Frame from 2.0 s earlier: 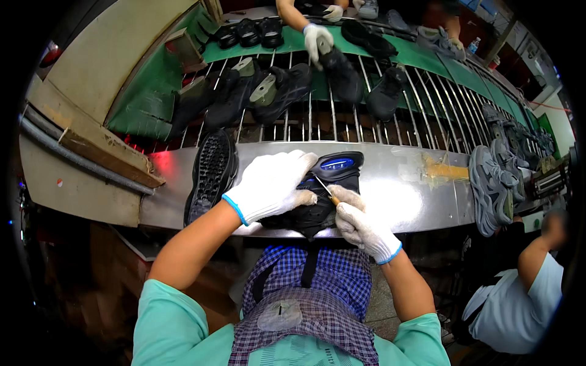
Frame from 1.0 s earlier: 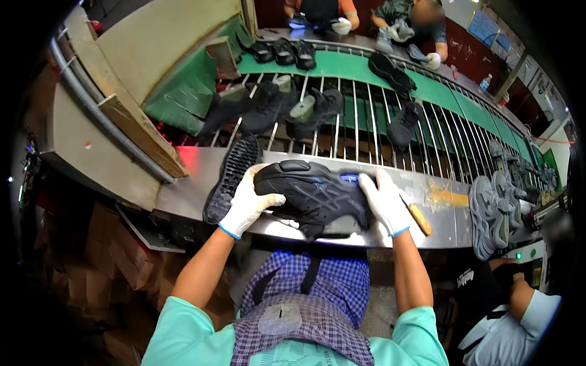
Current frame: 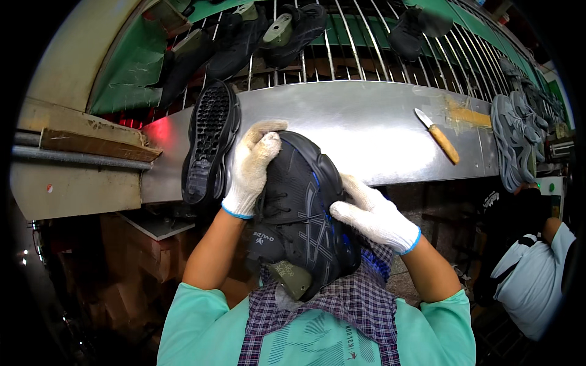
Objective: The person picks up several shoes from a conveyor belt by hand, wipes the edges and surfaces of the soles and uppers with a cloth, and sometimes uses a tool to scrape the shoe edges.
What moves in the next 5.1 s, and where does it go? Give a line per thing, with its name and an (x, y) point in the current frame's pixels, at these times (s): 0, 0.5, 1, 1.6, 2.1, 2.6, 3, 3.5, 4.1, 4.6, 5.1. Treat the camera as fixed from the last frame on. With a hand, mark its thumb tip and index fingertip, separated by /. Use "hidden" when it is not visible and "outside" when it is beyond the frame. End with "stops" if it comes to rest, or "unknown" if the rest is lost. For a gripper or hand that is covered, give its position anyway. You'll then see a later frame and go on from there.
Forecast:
black sneaker with blue heel insert: (304, 212) (300, 214) (293, 216) (304, 210) (435, 79) (446, 68) (453, 61) stops
black shoe upper on a last: (407, 35) (407, 35) (407, 35) (407, 35) (407, 35) (407, 35) (414, 27) (328, 159) (324, 210) (355, 220) (364, 238)
black rubber sole: (210, 142) (210, 142) (210, 142) (210, 142) (210, 142) (210, 142) (210, 142) (210, 142) (210, 142) (215, 156) (325, 203)
left hand: (277, 139)/(283, 123) (275, 139)/(282, 123) (259, 144)/(268, 128) (278, 129)/(282, 120) (283, 154)/(276, 136) (292, 170)/(286, 159) (295, 169)/(290, 157) (257, 135)/(282, 132) (310, 174)/(305, 133) (230, 103)/(220, 95) (331, 199)/(341, 167)
right hand: (334, 206)/(329, 173) (312, 146)/(309, 145) (340, 261)/(345, 218) (343, 247)/(325, 227) (463, 84)/(439, 76) (436, 39)/(453, 28) (423, 28)/(438, 38) (299, 171)/(297, 147) (348, 202)/(327, 196) (388, 186)/(345, 181) (392, 219)/(360, 213)

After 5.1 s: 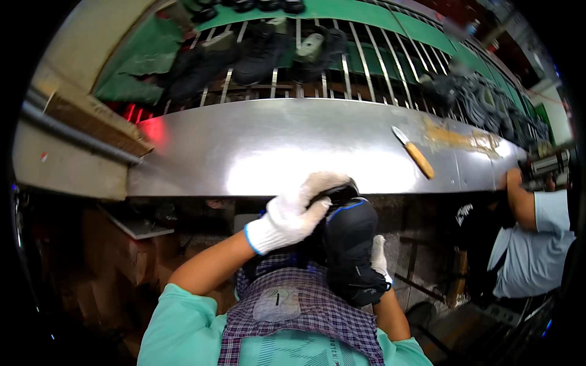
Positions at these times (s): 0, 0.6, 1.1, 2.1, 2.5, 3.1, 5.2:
black shoe upper on a last: (353, 251) (347, 253) (340, 242) (263, 258) (258, 266) (244, 268) (318, 262)
black rubber sole: (322, 209) (321, 222) (336, 184) (255, 196) (259, 203) (246, 213) (320, 188)
left hand: (328, 204)/(340, 174) (341, 256)/(353, 190) (334, 237)/(334, 172) (243, 204)/(241, 171) (233, 202)/(237, 172) (203, 206)/(215, 177) (307, 215)/(308, 186)
right hand: (381, 233)/(350, 228) (361, 241)/(339, 237) (361, 227)/(336, 222) (289, 224)/(283, 181) (296, 232)/(297, 183) (292, 260)/(269, 232) (390, 165)/(356, 169)

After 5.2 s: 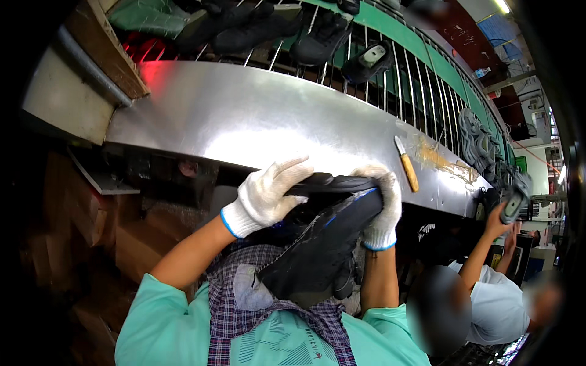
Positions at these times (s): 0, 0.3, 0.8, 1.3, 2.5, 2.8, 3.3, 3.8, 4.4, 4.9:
black shoe upper on a last: (320, 252) (320, 248) (315, 239) (297, 240) (290, 247) (288, 253) (285, 256) (296, 253) (306, 213) (309, 223)
black rubber sole: (325, 184) (351, 186) (350, 164) (336, 167) (328, 185) (284, 207) (297, 203) (302, 205) (300, 256) (298, 273)
left hand: (306, 206)/(317, 180) (336, 195)/(349, 168) (340, 167)/(342, 149) (321, 171)/(319, 156) (318, 203)/(321, 173) (252, 237)/(275, 188) (289, 221)/(313, 178) (259, 242)/(273, 212) (339, 160)/(335, 185) (320, 180)/(321, 184)
right hand: (392, 177)/(359, 174) (379, 198)/(366, 152) (346, 211)/(371, 134) (322, 211)/(325, 154) (335, 218)/(336, 176) (337, 216)/(339, 178) (337, 223)/(335, 179) (342, 226)/(360, 180) (295, 272)/(311, 231) (298, 302)/(307, 268)

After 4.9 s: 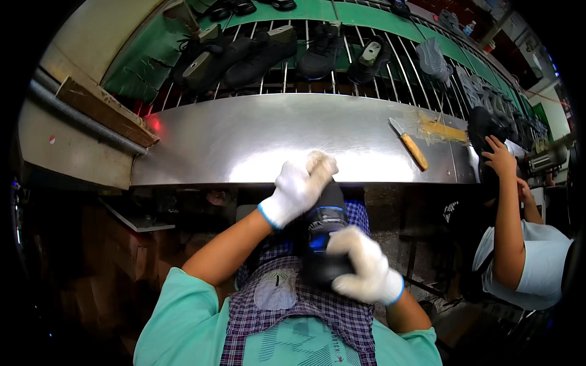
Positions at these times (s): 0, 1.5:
black shoe upper on a last: (325, 215) (331, 250)
black rubber sole: (322, 262) (338, 281)
left hand: (328, 175)/(332, 179) (308, 283)/(312, 248)
right hand: (326, 289)/(330, 256) (369, 290)/(347, 271)

